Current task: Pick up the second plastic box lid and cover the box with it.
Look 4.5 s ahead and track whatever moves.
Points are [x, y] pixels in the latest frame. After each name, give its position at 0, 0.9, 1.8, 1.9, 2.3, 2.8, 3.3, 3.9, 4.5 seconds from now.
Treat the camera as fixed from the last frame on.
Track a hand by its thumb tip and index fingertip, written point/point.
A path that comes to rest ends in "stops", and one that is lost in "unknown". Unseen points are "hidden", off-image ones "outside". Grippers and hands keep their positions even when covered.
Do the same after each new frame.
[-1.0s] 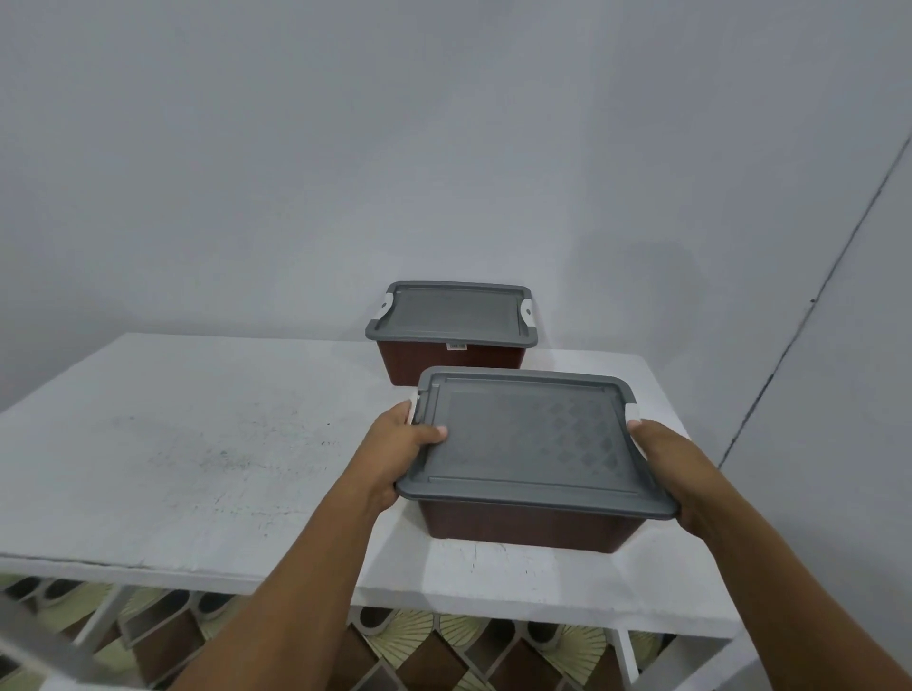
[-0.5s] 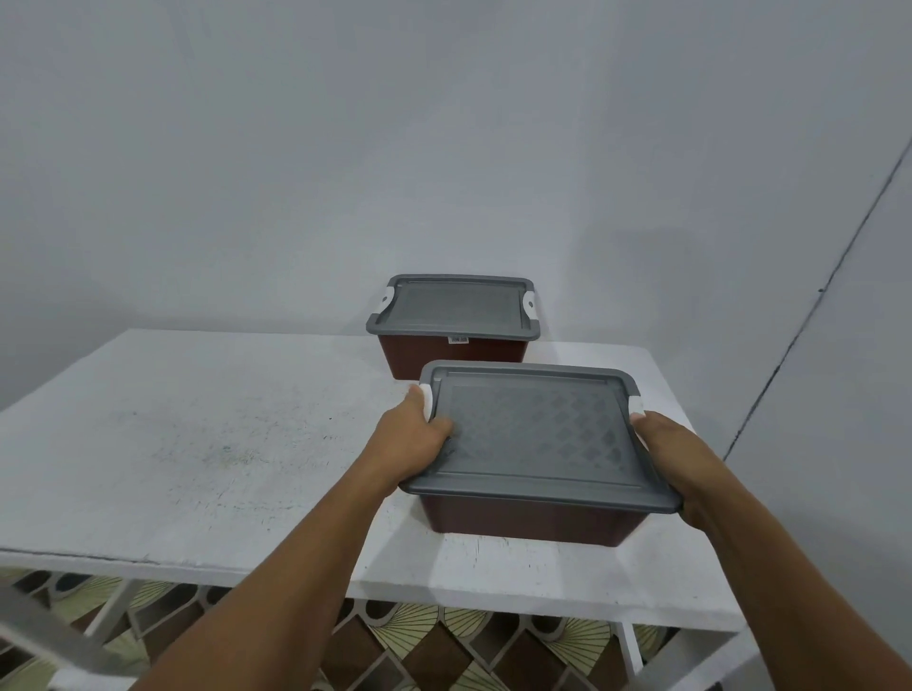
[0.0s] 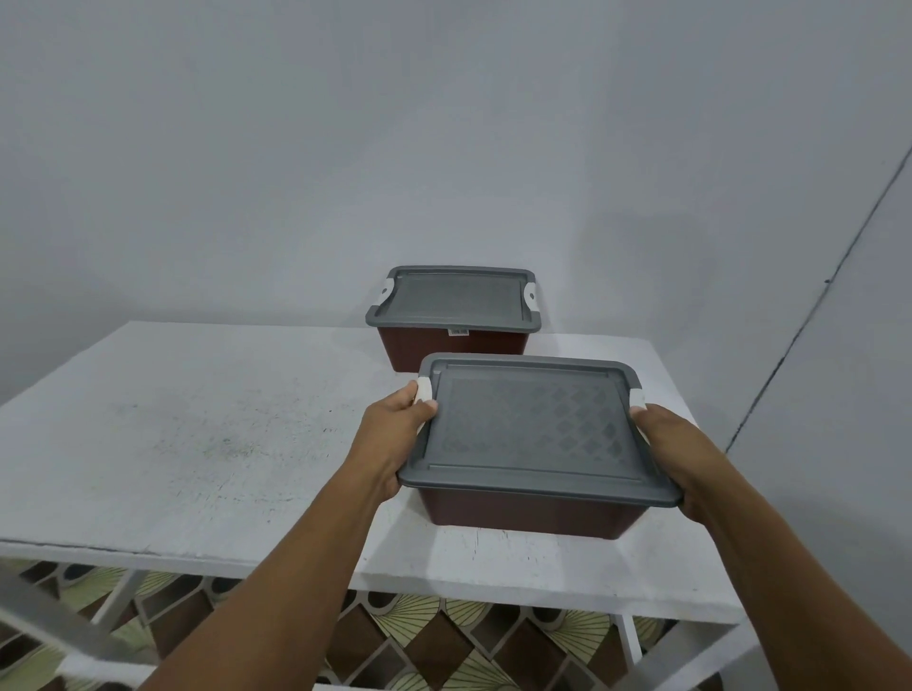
brown plastic box with gray lid: [533, 442] [532, 443] [292, 367] [255, 353] [223, 315] [276, 304] [284, 311] [277, 311] [257, 303]
left hand: [429, 398]/[419, 380] [432, 383]/[443, 406] [187, 312]/[197, 335] [155, 297]/[164, 321] [150, 266]/[162, 289] [221, 270]/[228, 291] [231, 277]/[238, 296] [222, 275]/[226, 304] [189, 296]/[196, 318]
right hand: [638, 408]/[619, 428] [635, 398]/[621, 427] [394, 308]/[391, 330] [353, 296]/[354, 325] [301, 274]/[330, 289] [337, 268]/[353, 294] [359, 281]/[375, 283] [343, 280]/[358, 304] [322, 315]/[323, 342]

